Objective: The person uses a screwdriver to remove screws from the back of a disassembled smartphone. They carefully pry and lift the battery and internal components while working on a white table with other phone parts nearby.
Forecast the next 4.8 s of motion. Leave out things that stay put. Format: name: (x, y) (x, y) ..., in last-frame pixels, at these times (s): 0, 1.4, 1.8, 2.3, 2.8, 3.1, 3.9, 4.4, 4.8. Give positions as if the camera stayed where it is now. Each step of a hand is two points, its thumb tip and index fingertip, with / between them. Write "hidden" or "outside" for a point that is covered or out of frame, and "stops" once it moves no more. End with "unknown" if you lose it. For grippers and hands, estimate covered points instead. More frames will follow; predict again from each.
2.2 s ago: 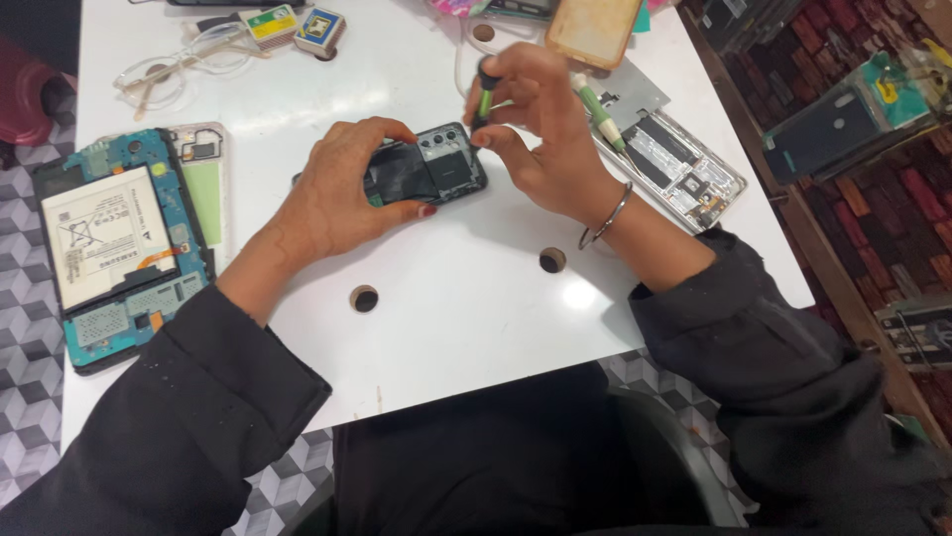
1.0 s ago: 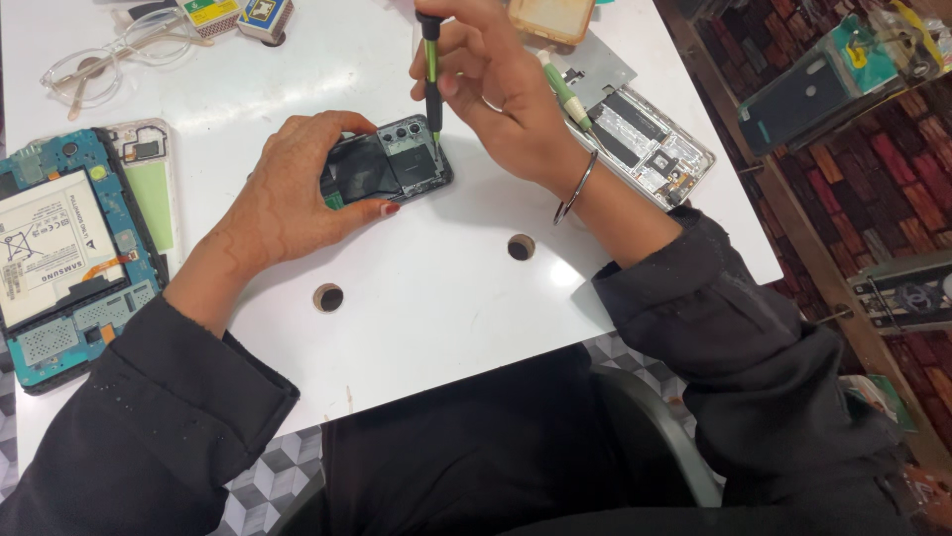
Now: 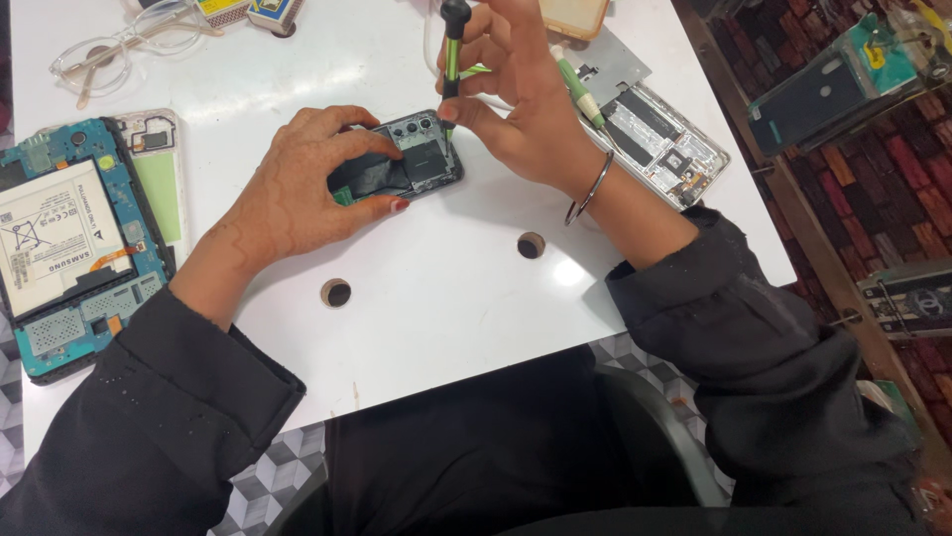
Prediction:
dark smartphone with back removed: (369, 164) (368, 166) (367, 167) (360, 165) (327, 160) (305, 119) (255, 74) (379, 190) (390, 203)
green and black precision screwdriver: (452, 73) (447, 79) (449, 79) (470, 51) (483, 43) (480, 42) (477, 45) (478, 47) (474, 53)
left hand: (399, 215)/(395, 166) (397, 216)/(393, 167) (396, 218)/(392, 166) (389, 218)/(312, 133) (368, 189)/(284, 146) (324, 133)/(282, 125) (269, 103)/(237, 61) (386, 176)/(353, 142) (355, 126)/(368, 153)
right hand: (437, 110)/(472, 2) (443, 100)/(456, 26) (448, 97)/(460, 28) (465, 71)/(490, 17) (473, 63)/outside (473, 62)/(509, 0) (471, 61)/outside (474, 62)/outside (472, 70)/(491, 12)

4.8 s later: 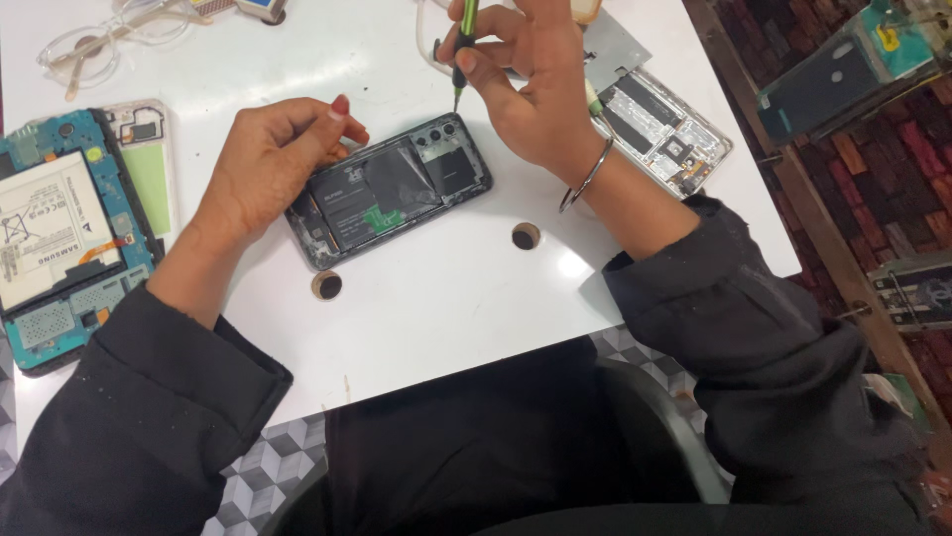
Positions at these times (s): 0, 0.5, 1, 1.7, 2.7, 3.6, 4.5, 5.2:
dark smartphone with back removed: (382, 191) (385, 185) (389, 187) (393, 204) (403, 222) stops
green and black precision screwdriver: (466, 34) (445, 55) (396, 90) (396, 85) (395, 136) (409, 111) (481, 141) (481, 187)
left hand: (345, 111)/(360, 139) (404, 239)/(406, 145) (402, 238)/(400, 178) (395, 258)/(403, 205) (398, 274)/(414, 221) (401, 280)/(409, 216) (444, 238)/(393, 199) (413, 206)/(392, 207)
right hand: (464, 52)/outside (443, 75)/(466, 6) (402, 143)/(392, 29) (410, 130)/(394, 6) (407, 165)/(358, 55) (400, 133)/(388, 33) (429, 149)/(464, 129) (446, 180)/(489, 175)

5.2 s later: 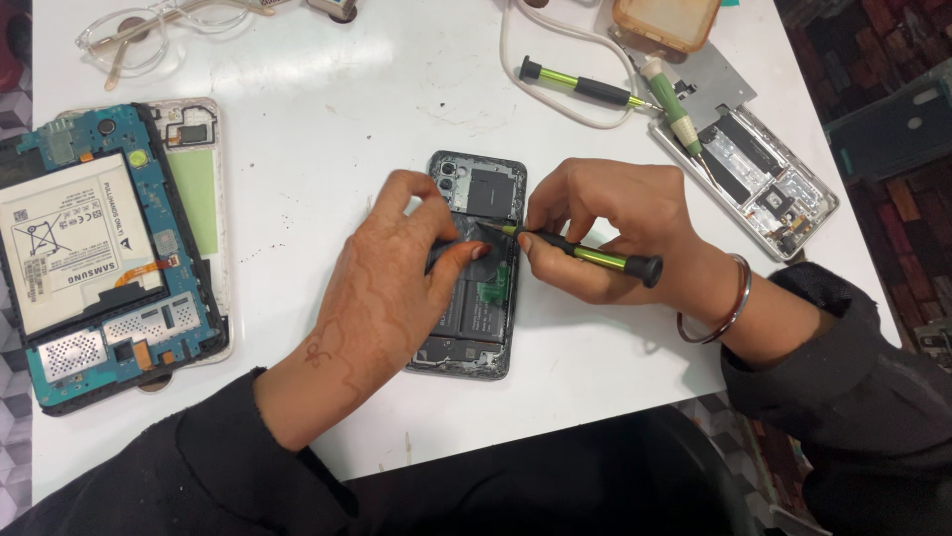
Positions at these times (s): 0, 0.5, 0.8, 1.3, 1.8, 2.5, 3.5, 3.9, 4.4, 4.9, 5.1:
dark smartphone with back removed: (469, 265) (470, 269) (469, 268) (470, 270) (471, 272) (469, 268) (471, 278) (469, 277) (471, 280) stops
green and black precision screwdriver: (574, 250) (555, 274) (534, 282) (524, 278) (607, 195) (596, 169) (578, 167) (598, 158) (567, 164) (570, 150) (560, 152)
left hand: (477, 251)/(450, 248) (484, 251)/(449, 173) (482, 253)/(450, 164) (478, 258)/(447, 161) (484, 263)/(458, 170) (482, 261)/(462, 162) (479, 269)/(468, 172) (476, 268)/(462, 175) (475, 269)/(462, 183) (481, 268)/(451, 170) (470, 260)/(441, 158)
right hand: (530, 235)/(588, 238) (515, 254)/(558, 262) (507, 284)/(531, 286) (514, 295)/(534, 299) (580, 160)/(612, 190) (562, 151)/(608, 171) (538, 155)/(595, 165) (564, 147)/(609, 159) (527, 153)/(578, 162) (536, 136)/(575, 154) (515, 155)/(562, 146)

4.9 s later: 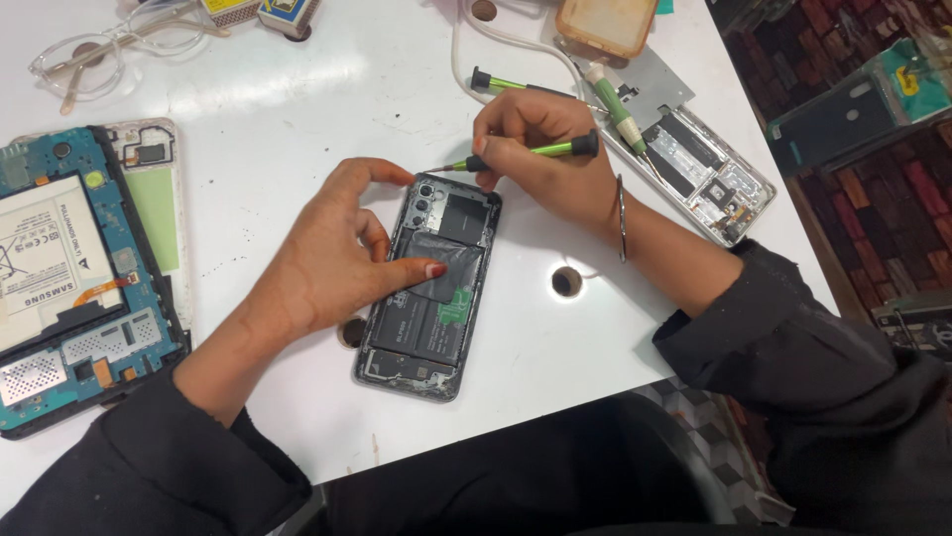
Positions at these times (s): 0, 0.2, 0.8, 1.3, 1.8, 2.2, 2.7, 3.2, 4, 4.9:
dark smartphone with back removed: (428, 286) (426, 287) (425, 287) (422, 286) (450, 245) (459, 251) (480, 225) stops
green and black precision screwdriver: (516, 156) (506, 159) (507, 132) (483, 179) (488, 185) (469, 223) (479, 195) (483, 190) (454, 168) (520, 54)
left hand: (441, 271)/(409, 182) (430, 264)/(398, 171) (424, 254)/(396, 165) (422, 258)/(392, 161) (420, 248)/(381, 145) (418, 234)/(354, 117) (288, 111)/(321, 95) (367, 229)/(341, 101) (364, 221)/(364, 122) (362, 221)/(371, 133)
right hand: (484, 146)/(521, 160) (466, 164)/(507, 153) (486, 156)/(462, 120) (460, 253)/(447, 191) (469, 186)/(495, 163) (446, 261)/(445, 214) (442, 224)/(469, 188) (442, 198)/(497, 180) (441, 182)/(419, 161) (541, 53)/outside

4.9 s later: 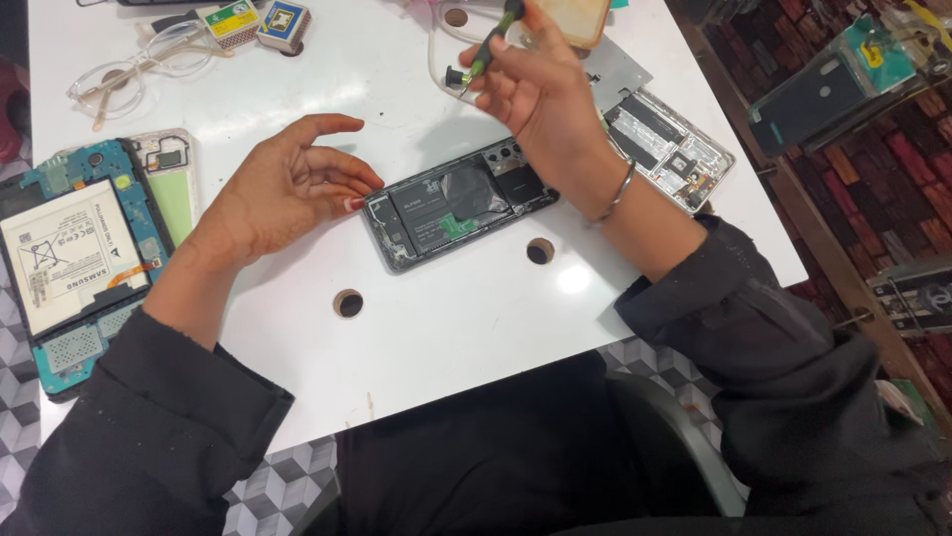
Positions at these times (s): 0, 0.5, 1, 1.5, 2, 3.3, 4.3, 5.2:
green and black precision screwdriver: (489, 48) (489, 56) (492, 57) (490, 63) (480, 64) (452, 106) (445, 108) (405, 139)
left hand: (358, 209)/(363, 130) (456, 287)/(468, 198) (436, 266)/(441, 202) (428, 267)/(434, 203) (427, 275)/(423, 168) (347, 182)/(309, 136) outside/(89, 80) (290, 169)/(287, 60)
right hand: (504, 44)/outside (501, 51)/(506, 3) (502, 48)/(503, 2) (499, 52)/(498, 9) (485, 64)/(503, 3) (423, 143)/(481, 25) (422, 140)/(483, 37) (393, 192)/(429, 70)

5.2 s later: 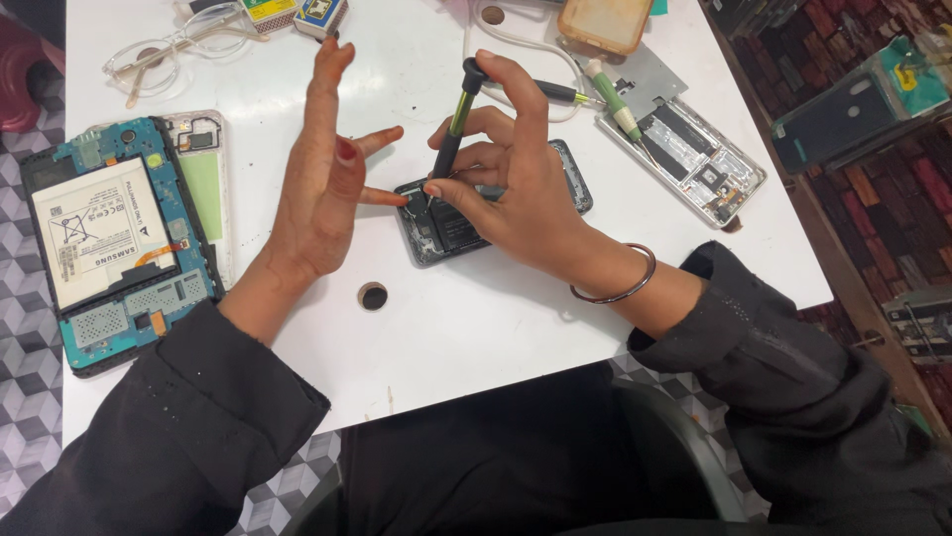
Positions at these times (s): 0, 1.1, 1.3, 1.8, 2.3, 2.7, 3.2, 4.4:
green and black precision screwdriver: (454, 131) (444, 134) (450, 130) (455, 132) (418, 146) (421, 146) (421, 143) (419, 169)
left hand: (344, 155)/(340, 43) (439, 271)/(427, 113) (454, 285)/(411, 121) (451, 287)/(412, 174) (445, 278)/(427, 154) (436, 271)/(426, 134) (434, 272)/(422, 127) (426, 287)/(425, 193)
right hand: (435, 184)/(487, 62) (459, 165)/(465, 84) (451, 169)/(469, 73) (460, 158)/(481, 73) (420, 179)/(406, 101) (420, 191)/(429, 89) (429, 170)/(415, 80) (427, 179)/(414, 105)

